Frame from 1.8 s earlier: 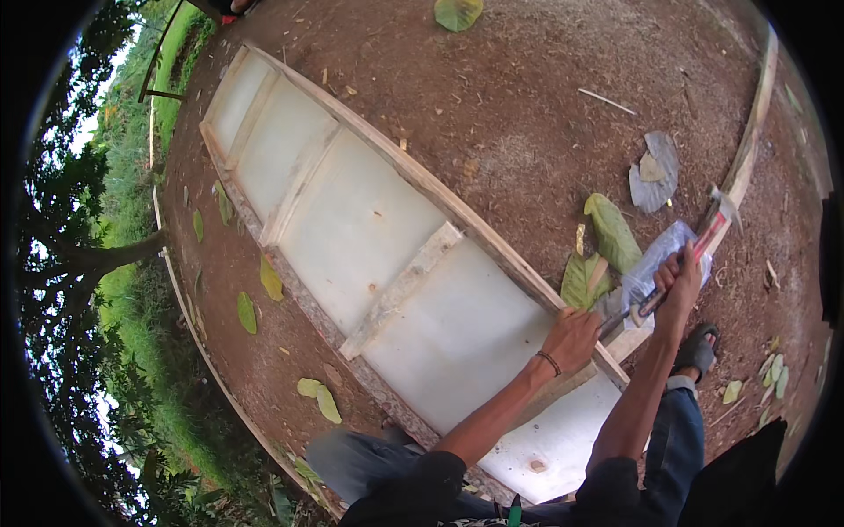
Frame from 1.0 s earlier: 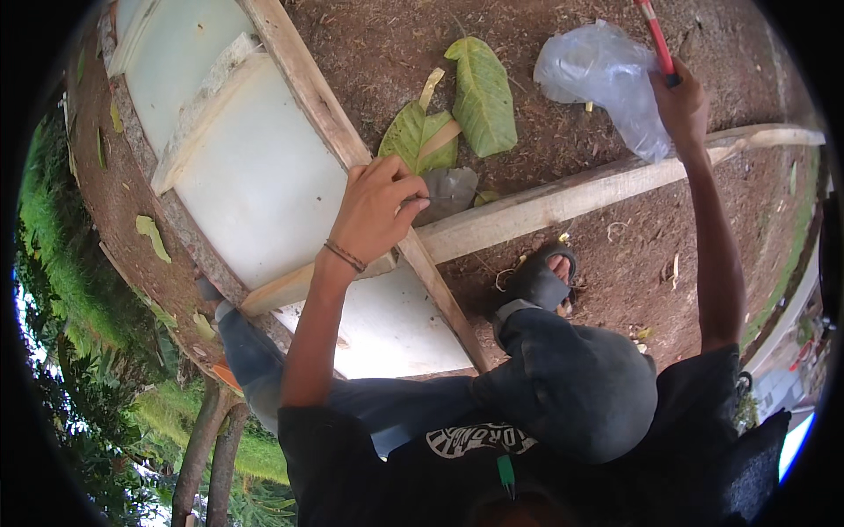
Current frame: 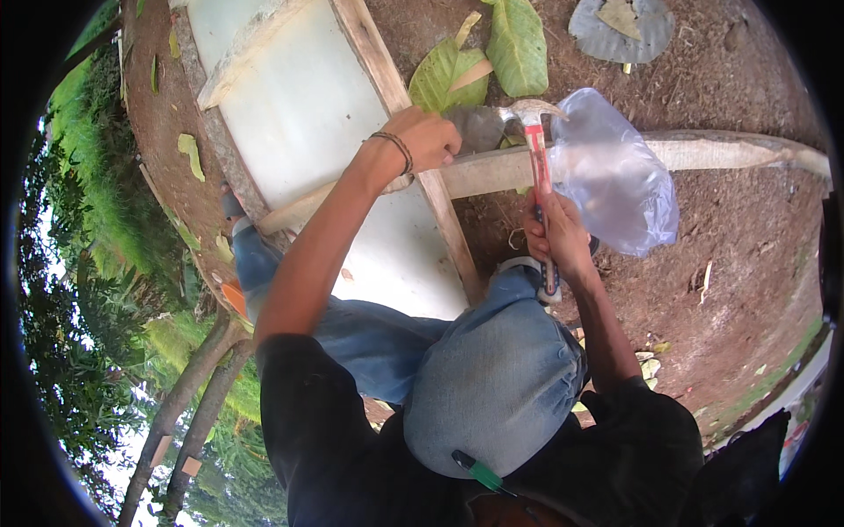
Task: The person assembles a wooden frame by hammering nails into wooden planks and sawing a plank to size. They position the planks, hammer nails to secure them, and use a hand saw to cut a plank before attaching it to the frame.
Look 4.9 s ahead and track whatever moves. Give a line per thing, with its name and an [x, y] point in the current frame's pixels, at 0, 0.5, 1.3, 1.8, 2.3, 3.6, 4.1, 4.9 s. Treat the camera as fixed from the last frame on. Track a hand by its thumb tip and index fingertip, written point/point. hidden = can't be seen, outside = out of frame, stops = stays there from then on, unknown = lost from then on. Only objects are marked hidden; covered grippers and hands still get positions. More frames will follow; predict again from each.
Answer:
red-handled claw hammer: [539, 174] [531, 194] [519, 202] [578, 206] [626, 197] [511, 197] [575, 213] [594, 218]
left hand: [444, 156]/[442, 155] [445, 152]/[445, 150] [443, 156]/[445, 154] [421, 144]/[423, 110] [392, 190]/[374, 170] [393, 183]/[372, 166] [391, 191]/[372, 171] [394, 196]/[374, 178]
right hand: [546, 181]/[529, 209] [538, 203]/[524, 226] [521, 206]/[509, 231] [582, 207]/[563, 224] [622, 199]/[600, 210] [540, 206]/[528, 228] [582, 218]/[568, 234] [598, 222]/[585, 237]

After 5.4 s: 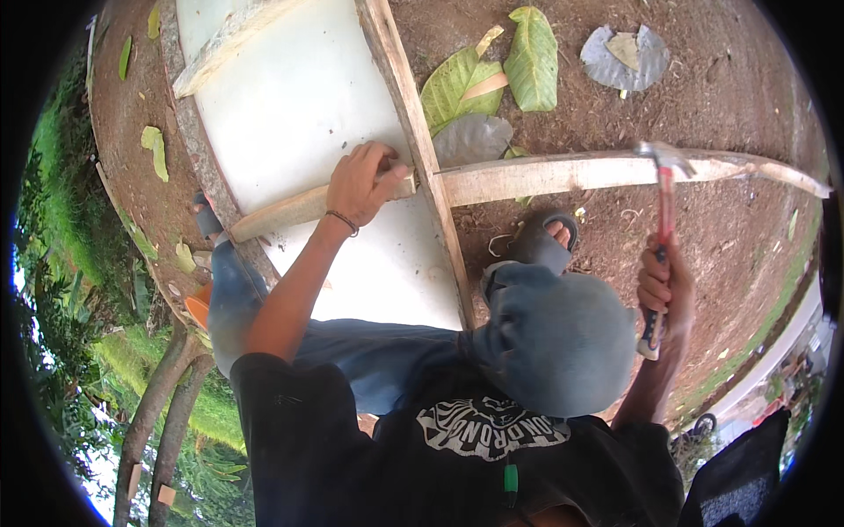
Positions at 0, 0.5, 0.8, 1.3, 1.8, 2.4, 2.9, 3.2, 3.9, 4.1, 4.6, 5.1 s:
red-handled claw hammer: [665, 224] [649, 187] [607, 202] [637, 225] [499, 227] [620, 240] [509, 226] [490, 240] [513, 236] [487, 246] [544, 167] [509, 153]
left hand: [403, 166]/[389, 159] [370, 136]/[368, 163] [360, 139]/[362, 166] [353, 140]/[360, 167] [355, 139]/[363, 168] [350, 141]/[360, 172] [351, 137]/[360, 169] [346, 144]/[356, 175] [350, 139]/[356, 171] [350, 146]/[358, 175] [376, 143]/[373, 164] [405, 195]/[404, 172]
right hand: [675, 238]/[656, 241] [648, 206]/[612, 221] [610, 213]/[589, 222] [627, 233]/[612, 232] [515, 231]/[506, 257] [557, 239]/[542, 255] [504, 244]/[499, 273] [517, 256]/[511, 284] [501, 258]/[506, 281] [467, 268]/[474, 293] [526, 166]/[521, 188] [489, 158]/[494, 177]

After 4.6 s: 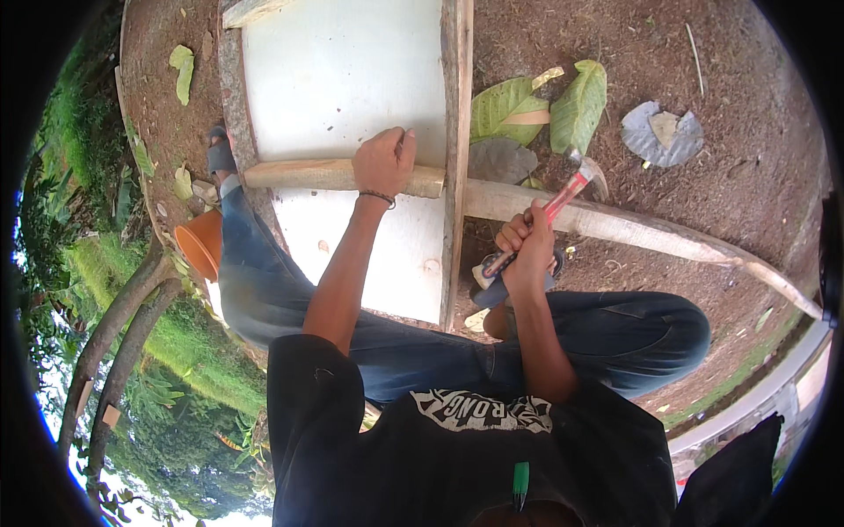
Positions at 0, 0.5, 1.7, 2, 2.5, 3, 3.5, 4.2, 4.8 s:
red-handled claw hammer: [555, 206] [527, 183] [513, 155] [527, 151] [538, 154] [543, 143] [540, 135] [534, 168] [541, 157]
left hand: [411, 133]/[401, 151] [422, 187]/[428, 167] [444, 175]/[416, 130] [443, 146]/[415, 114] [452, 147]/[425, 111] [474, 151]/[452, 107] [281, 282]/[274, 274] [327, 292]/[312, 289] [340, 295]/[324, 297]
right hand: [539, 199]/[529, 217] [508, 179]/[508, 197] [489, 155]/[491, 167] [503, 150]/[503, 159] [515, 145]/[515, 150] [532, 131]/[529, 140] [539, 122]/[544, 122] [551, 167]/[562, 156] [495, 93]/[549, 93]

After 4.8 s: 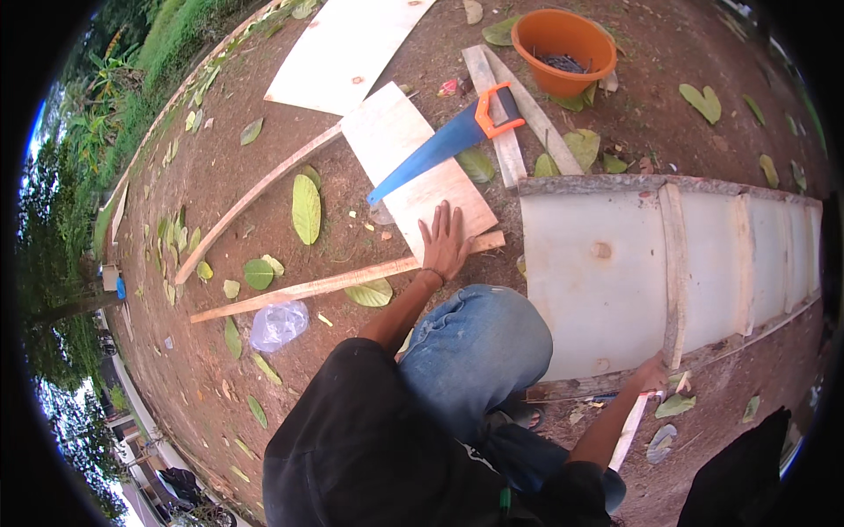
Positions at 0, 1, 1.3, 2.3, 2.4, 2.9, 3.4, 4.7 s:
red-handled claw hammer: [646, 394] [635, 392] [635, 391] [590, 410] stops
long wooden plank: [629, 428] [629, 428] [629, 428] [629, 428] [629, 428] [623, 484] [624, 480] [592, 491]
left hand: [471, 236]/[456, 208] [471, 242]/[451, 239] [464, 214]/[455, 210] [522, 148]/[538, 135] [530, 148]/[545, 134] [529, 349]/[544, 320] [547, 386]/[559, 370] [546, 420]/[574, 406]
right hand: [662, 353]/[666, 381] [642, 344]/[654, 376] [643, 342]/[656, 376] [634, 364]/[639, 372] [638, 390]/[642, 384] [609, 399]/[632, 400] [605, 409]/[627, 409] [552, 456]/[579, 448]

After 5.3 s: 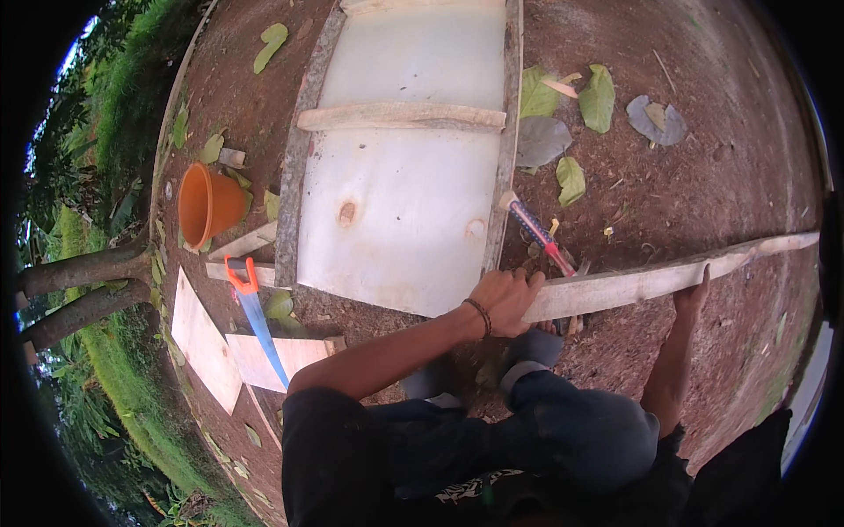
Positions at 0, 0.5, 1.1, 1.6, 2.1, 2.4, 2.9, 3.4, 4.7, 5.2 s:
long wooden plank: [653, 279] [644, 294] [497, 324] [475, 338] [474, 349] [478, 346] [466, 338] [463, 338] [494, 346] [491, 346]
left hand: [522, 320]/[528, 279] [467, 349]/[464, 302] [317, 308]/[315, 302] [297, 290]/[301, 284] [290, 293]/[305, 286] [296, 293]/[298, 299] [300, 291]/[305, 292] [284, 284]/[303, 273] [287, 271]/[299, 266] [283, 271]/[297, 266]
right hand: [711, 268]/[693, 261] [722, 291]/[712, 270] [630, 284]/[619, 284] [607, 322]/[587, 320] [603, 340]/[591, 337] [605, 339]/[596, 335] [595, 329]/[589, 326] [578, 325]/[574, 324] stops

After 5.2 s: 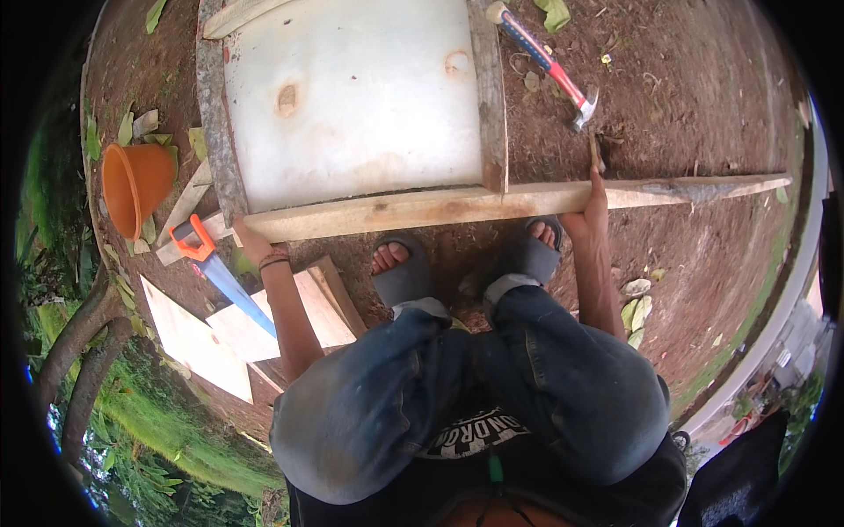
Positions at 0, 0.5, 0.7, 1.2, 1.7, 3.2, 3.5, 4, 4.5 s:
long wooden plank: [521, 200] [529, 200] [515, 201] [501, 203] [515, 202] [542, 177] [547, 146] [537, 128] [473, 114]
left hand: [233, 214]/[248, 202] [394, 190]/[378, 162] [482, 224]/[476, 185] [480, 222]/[480, 188] [463, 221]/[473, 186] [474, 207]/[492, 164] [461, 175]/[482, 129] [466, 154]/[489, 113] [496, 144]/[527, 110]
right hand: [594, 168]/[582, 168] [595, 167]/[583, 166] [592, 165]/[578, 164] [600, 166]/[587, 163] [597, 170]/[586, 168] [615, 170]/[606, 142] [595, 164]/[574, 164] [564, 63]/[565, 57] [563, 22]/outside

